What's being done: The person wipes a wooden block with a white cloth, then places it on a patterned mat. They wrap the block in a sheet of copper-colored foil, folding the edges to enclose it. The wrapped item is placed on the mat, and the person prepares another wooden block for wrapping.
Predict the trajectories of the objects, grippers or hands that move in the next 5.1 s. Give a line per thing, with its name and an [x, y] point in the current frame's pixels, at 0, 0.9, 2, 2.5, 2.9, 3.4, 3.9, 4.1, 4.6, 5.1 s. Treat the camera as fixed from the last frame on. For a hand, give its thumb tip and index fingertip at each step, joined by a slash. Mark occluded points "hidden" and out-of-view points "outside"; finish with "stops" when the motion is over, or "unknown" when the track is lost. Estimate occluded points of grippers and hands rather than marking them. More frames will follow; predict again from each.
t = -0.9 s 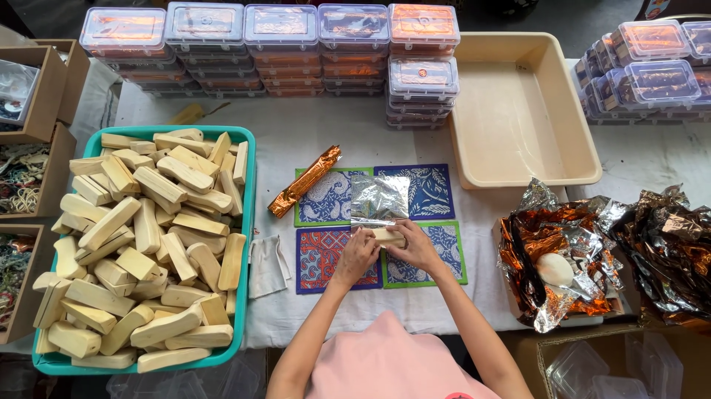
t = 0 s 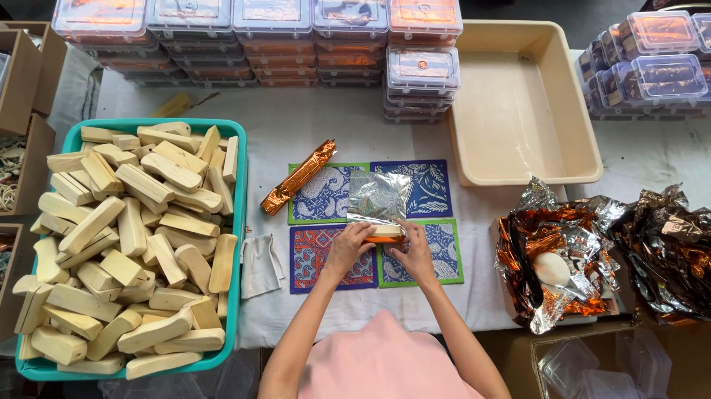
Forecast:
left hand: [372, 245]/[374, 226] [375, 241]/[372, 228] [374, 239]/[374, 220] [370, 236]/[371, 219] [368, 234]/[369, 212] [369, 228]/[369, 207] [369, 227]/[366, 205] [369, 228]/[366, 204] [369, 225]/[364, 206] [369, 208]/[363, 196]
right hand: [390, 250]/[397, 217] [385, 243]/[382, 227] [384, 235]/[380, 218] [384, 237]/[380, 219] [383, 233]/[381, 213] [381, 226]/[379, 206] [384, 230]/[379, 202] [384, 225]/[377, 198] [384, 222]/[381, 201] [383, 205]/[382, 192]

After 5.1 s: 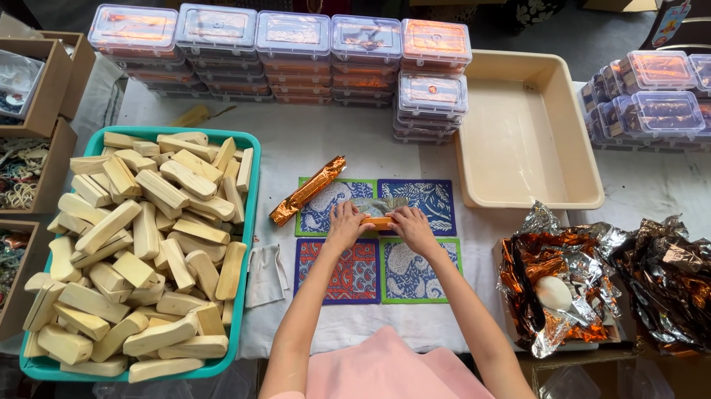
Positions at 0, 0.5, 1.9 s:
copper and silver foil sheet: [377, 215] [379, 216] [388, 242]
left hand: [374, 227]/[368, 215] [373, 214]/[371, 207] [373, 247]/[376, 239]
right hand: [389, 225]/[388, 212] [386, 211]/[389, 205] [387, 253]/[386, 234]

